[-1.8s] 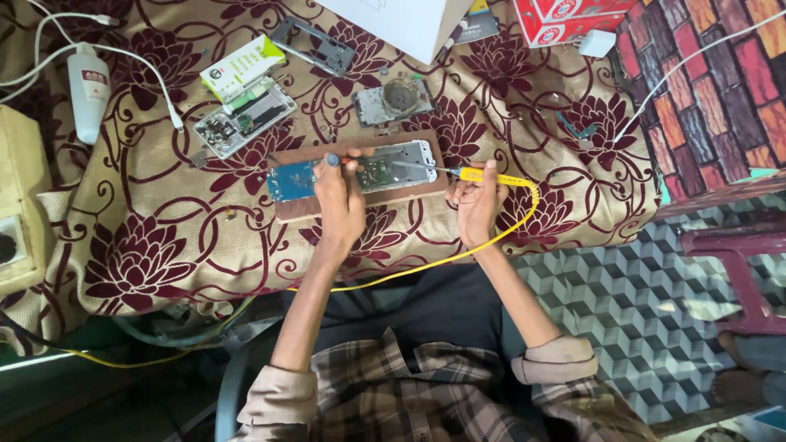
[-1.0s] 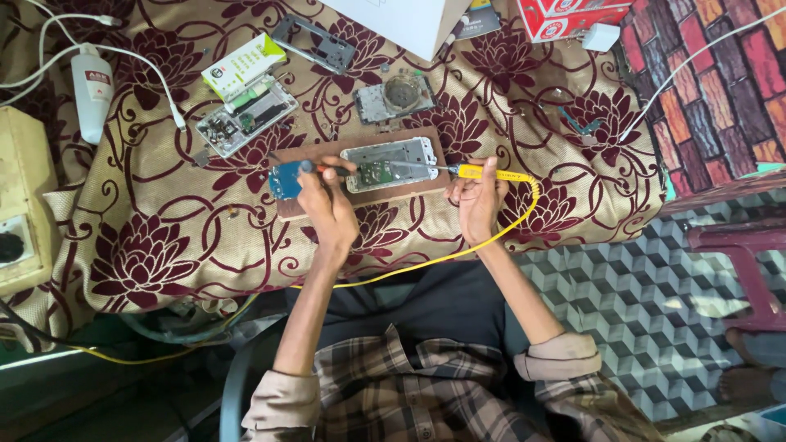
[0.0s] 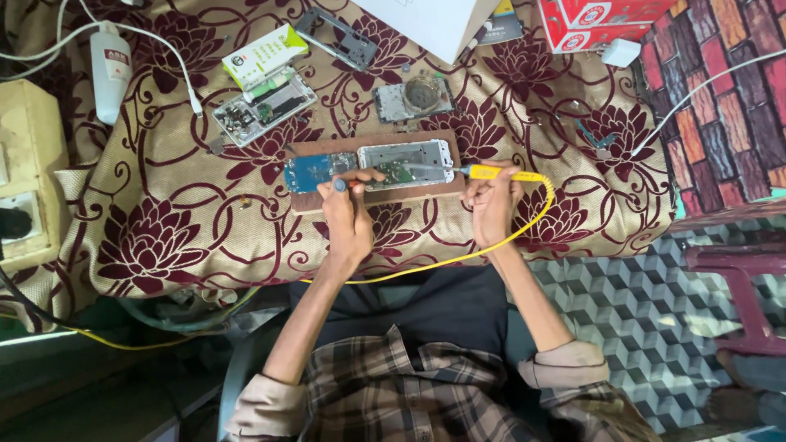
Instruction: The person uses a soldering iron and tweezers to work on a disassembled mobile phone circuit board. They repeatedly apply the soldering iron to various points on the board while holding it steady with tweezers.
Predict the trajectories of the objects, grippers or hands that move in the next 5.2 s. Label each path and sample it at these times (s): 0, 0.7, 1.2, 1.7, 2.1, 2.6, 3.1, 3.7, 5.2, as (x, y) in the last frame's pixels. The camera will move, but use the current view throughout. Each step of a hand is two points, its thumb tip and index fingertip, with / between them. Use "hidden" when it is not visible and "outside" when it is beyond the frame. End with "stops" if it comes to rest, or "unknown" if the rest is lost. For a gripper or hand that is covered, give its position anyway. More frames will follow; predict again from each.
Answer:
yellow soldering iron: (483, 172) (475, 181) (470, 180) (473, 180) (472, 181) (474, 180) (474, 182) (473, 194) (473, 187)
small orange screwdriver with blue-grey cap: (343, 185) (342, 200) (339, 202) (349, 199) (354, 198) (355, 199) (355, 198) (358, 197) (352, 202)
left hand: (353, 183)/(360, 170) (355, 197)/(365, 194) (346, 204)/(358, 190) (358, 199)/(368, 193) (358, 204)/(372, 190) (360, 204)/(372, 192) (360, 206)/(373, 190) (362, 211)/(375, 191) (360, 216)/(370, 194)
right hand: (515, 160)/(484, 159) (509, 170)/(479, 170) (490, 174)/(468, 175) (491, 174)/(470, 175) (492, 173)/(474, 175) (494, 173)/(478, 174) (492, 176)/(479, 177) (486, 192)/(482, 189) (496, 180)/(481, 182)

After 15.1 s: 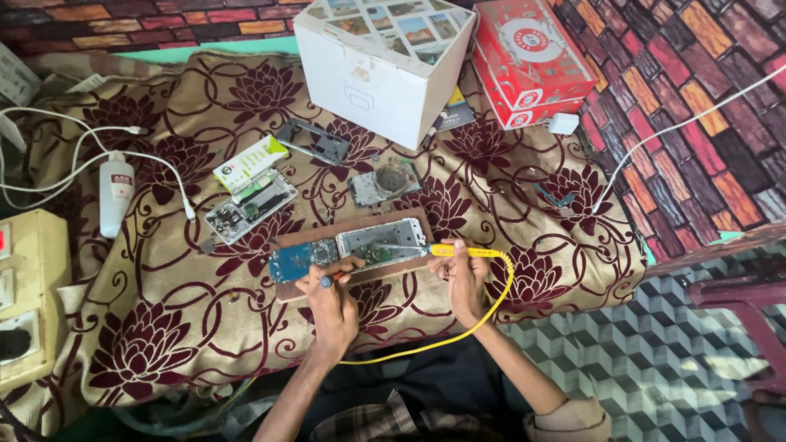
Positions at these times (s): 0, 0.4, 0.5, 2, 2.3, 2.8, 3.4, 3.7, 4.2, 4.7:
yellow soldering iron: (443, 250) (444, 252) (444, 252) (432, 247) (433, 237) (465, 230) (456, 246) (450, 246) stops
left hand: (337, 282)/(345, 273) (338, 284)/(346, 271) (337, 287)/(347, 271) (345, 273)/(352, 265) (349, 272)/(357, 263) (350, 269)/(355, 262) (345, 288)/(354, 269) stops
right hand: (460, 246)/(442, 245) (462, 246)/(444, 246) (463, 248)/(445, 248) (435, 254)/(428, 242) (438, 247)/(428, 233) (486, 224)/(465, 222) (476, 236)/(455, 240) (470, 238)/(452, 239) stops

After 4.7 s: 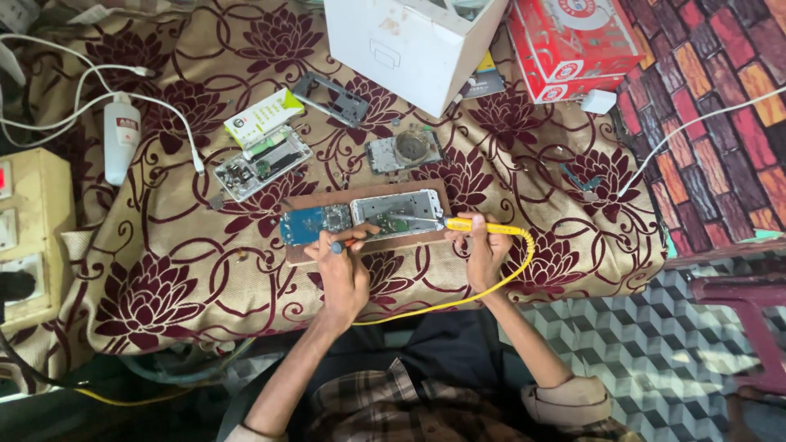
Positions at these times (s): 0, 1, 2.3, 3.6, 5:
yellow soldering iron: (458, 223) (458, 223) (459, 227) (457, 245) (460, 236)
left hand: (351, 252)/(358, 241) (348, 252)/(356, 240) (351, 251)/(358, 240) (355, 254)/(363, 244) (360, 254)/(375, 239)
right hand: (479, 218)/(461, 217) (479, 217)/(460, 216) (477, 222)/(462, 222) (472, 246)/(464, 238) (479, 235)/(466, 230)

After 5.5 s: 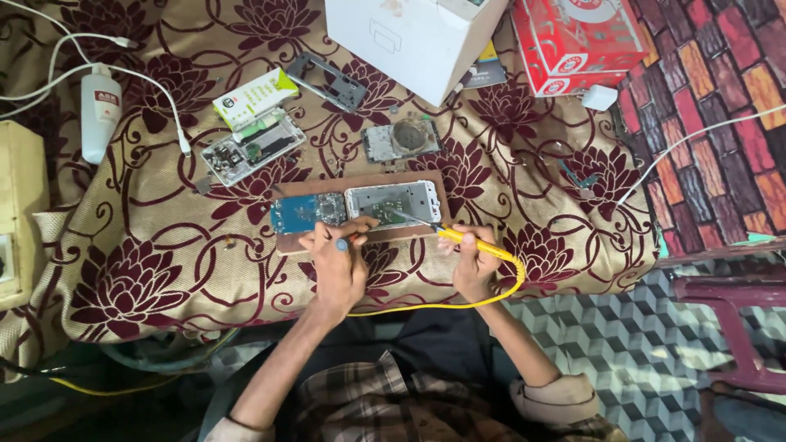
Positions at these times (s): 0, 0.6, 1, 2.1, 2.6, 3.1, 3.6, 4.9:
yellow soldering iron: (452, 235) (470, 225) (485, 209) (457, 148) (447, 144) (445, 146) (457, 146) (444, 148)
small orange screwdriver with blue-grey cap: (345, 243) (343, 241) (340, 240) (340, 224) (336, 223) (340, 225) (344, 220) (348, 218)
left hand: (353, 244)/(363, 232) (351, 244)/(360, 234) (349, 241)/(357, 233) (353, 227)/(358, 221) (348, 231)/(355, 222) (352, 224)/(359, 220) (355, 221)/(366, 216) (356, 231)/(369, 213)
right hand: (466, 236)/(458, 229) (494, 220)/(476, 218) (515, 206)/(489, 207) (462, 139)/(451, 136) (446, 139)/(438, 129) (449, 136)/(438, 134) (461, 139)/(454, 142) (448, 141)/(440, 134)

